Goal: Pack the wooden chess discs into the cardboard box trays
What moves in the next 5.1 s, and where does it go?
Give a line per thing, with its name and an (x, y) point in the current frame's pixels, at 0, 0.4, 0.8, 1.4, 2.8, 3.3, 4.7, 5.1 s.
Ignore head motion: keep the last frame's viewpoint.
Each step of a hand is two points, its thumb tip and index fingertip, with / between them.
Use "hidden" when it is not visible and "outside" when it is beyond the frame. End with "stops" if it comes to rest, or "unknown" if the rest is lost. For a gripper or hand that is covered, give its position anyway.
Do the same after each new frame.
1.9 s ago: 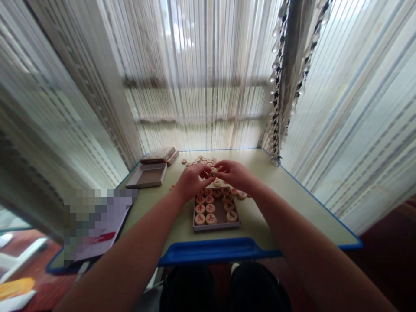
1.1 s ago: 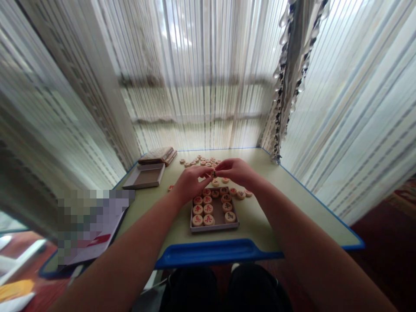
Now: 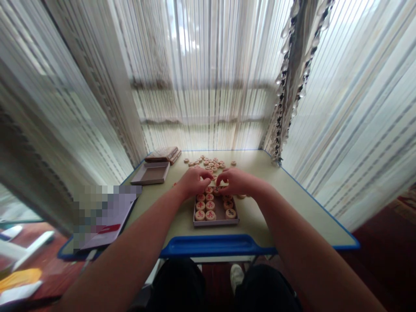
round wooden chess disc: hidden hidden hidden hidden (225, 175) (222, 173) (216, 195) (217, 201)
left hand: (208, 179)/(214, 180) (182, 165)/(188, 164) (186, 171)/(190, 169) (189, 175)/(195, 172) (198, 171)/(205, 169) (199, 171)/(206, 170) (213, 175)/(211, 176) (212, 175)/(211, 177)
right hand: (220, 192)/(217, 187) (218, 194)/(217, 188) (219, 177)/(219, 180) (243, 168)/(242, 169) (225, 174)/(224, 174) (222, 174)/(222, 172) (218, 199)/(218, 199) (222, 205)/(220, 203)

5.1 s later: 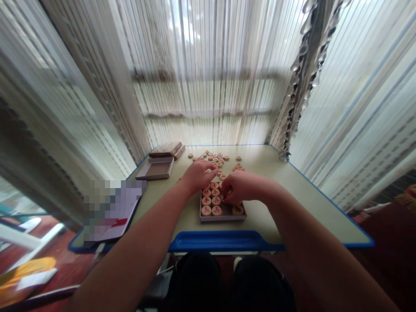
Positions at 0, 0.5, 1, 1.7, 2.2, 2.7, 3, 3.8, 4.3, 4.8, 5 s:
left hand: (218, 171)/(217, 173) (217, 171)/(217, 174) (220, 173)/(221, 175) (229, 198)/(226, 201) (229, 200)/(227, 206) (212, 171)/(223, 169) (209, 168)/(215, 164) (214, 171)/(221, 176) (205, 170)/(211, 169) (206, 178)/(209, 177) (207, 177)/(209, 177)
right hand: (229, 201)/(226, 200) (228, 195)/(224, 195) (229, 191)/(225, 191) (244, 198)/(241, 201) (245, 200)/(242, 205) (248, 193)/(242, 189) (245, 187)/(242, 181) (231, 174)/(227, 175) (248, 169)/(244, 166) (233, 176)/(228, 178) (234, 176)/(229, 175)

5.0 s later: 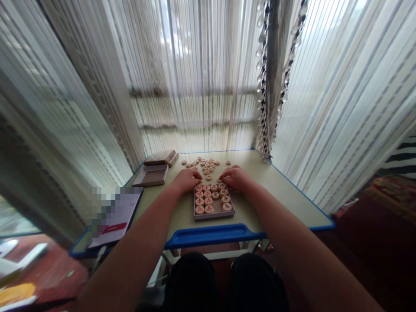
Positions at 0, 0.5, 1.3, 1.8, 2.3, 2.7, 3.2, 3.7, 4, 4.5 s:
round wooden chess disc: hidden hidden (222, 172) (213, 173) (215, 169) (215, 169) (215, 171) (216, 175) (216, 185) (215, 194)
left hand: (199, 181)/(202, 180) (200, 175)/(203, 175) (209, 176)/(210, 174) (215, 177)/(216, 170) (216, 173)/(217, 169) (215, 173)/(217, 169) (214, 175)/(217, 171) (213, 175)/(219, 173) (209, 178)/(214, 177) (207, 178)/(213, 176)
right hand: (224, 178)/(220, 178) (225, 177)/(221, 177) (221, 174)/(219, 171) (216, 173)/(214, 171) (217, 172)/(217, 169) (217, 172)/(218, 169) (217, 175)/(218, 171) (218, 177)/(219, 174) (219, 190)/(218, 186) (217, 196)/(217, 191)

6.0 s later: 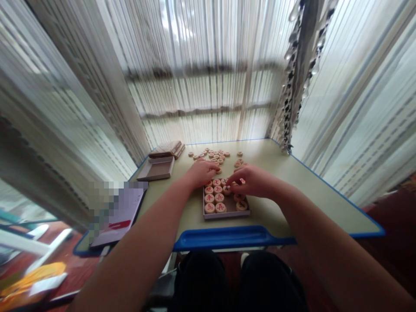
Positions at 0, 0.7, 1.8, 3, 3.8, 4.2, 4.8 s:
round wooden chess disc: hidden hidden (232, 166) (229, 166) (228, 202) stops
left hand: (215, 170)/(221, 171) (220, 170)/(218, 167) (233, 173)/(234, 165) (231, 171)/(231, 166) (225, 169)/(218, 176) (222, 167)/(216, 176) (219, 166)/(213, 175)
right hand: (232, 188)/(226, 187) (233, 174)/(230, 175) (236, 168)/(236, 170) (233, 172)/(232, 168) (236, 208)/(232, 202) (237, 209)/(232, 205) (239, 207)/(233, 209)

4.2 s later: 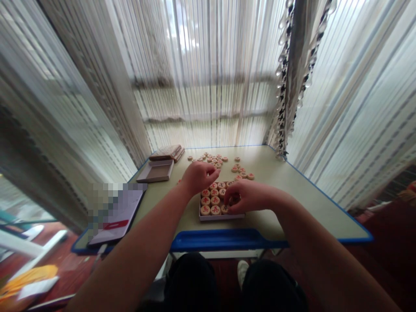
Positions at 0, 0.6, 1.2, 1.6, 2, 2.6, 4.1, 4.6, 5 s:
round wooden chess disc: hidden hidden hidden hidden hidden hidden (223, 169) (224, 174) (227, 188)
left hand: (219, 170)/(213, 178) (216, 169)/(211, 177) (202, 179)/(208, 179) (205, 178)/(209, 177) (206, 179)/(208, 177) (209, 178)/(211, 173) (223, 173)/(223, 165) (223, 178)/(224, 172) (213, 177)/(217, 177)
right hand: (232, 210)/(227, 207) (234, 208)/(228, 210) (244, 173)/(239, 174) (245, 169)/(240, 169) (245, 168)/(242, 169) (246, 168)/(242, 169) (224, 174)/(224, 169) (226, 178)/(226, 172) (227, 191)/(225, 185)

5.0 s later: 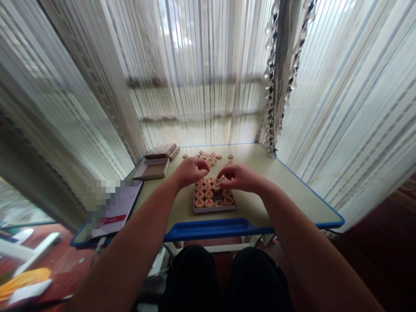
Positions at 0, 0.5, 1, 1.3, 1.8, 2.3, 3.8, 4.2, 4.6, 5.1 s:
round wooden chess disc: (219, 184) (217, 196) stops
left hand: (206, 173)/(210, 174) (204, 172)/(209, 173) (205, 172)/(209, 174) (204, 172)/(209, 174) (204, 171)/(209, 174) (204, 172)/(208, 174) (204, 172)/(208, 175) (202, 174)/(207, 175) (203, 175)/(208, 177) (197, 176)/(200, 179)
right hand: (220, 186)/(218, 181) (221, 201)/(219, 197) (220, 199)/(219, 199) (218, 198)/(219, 197) (219, 196)/(218, 195) (221, 196)/(217, 197) (221, 194)/(215, 195) (237, 183)/(234, 179) (240, 188)/(235, 184) (239, 194)/(237, 188)

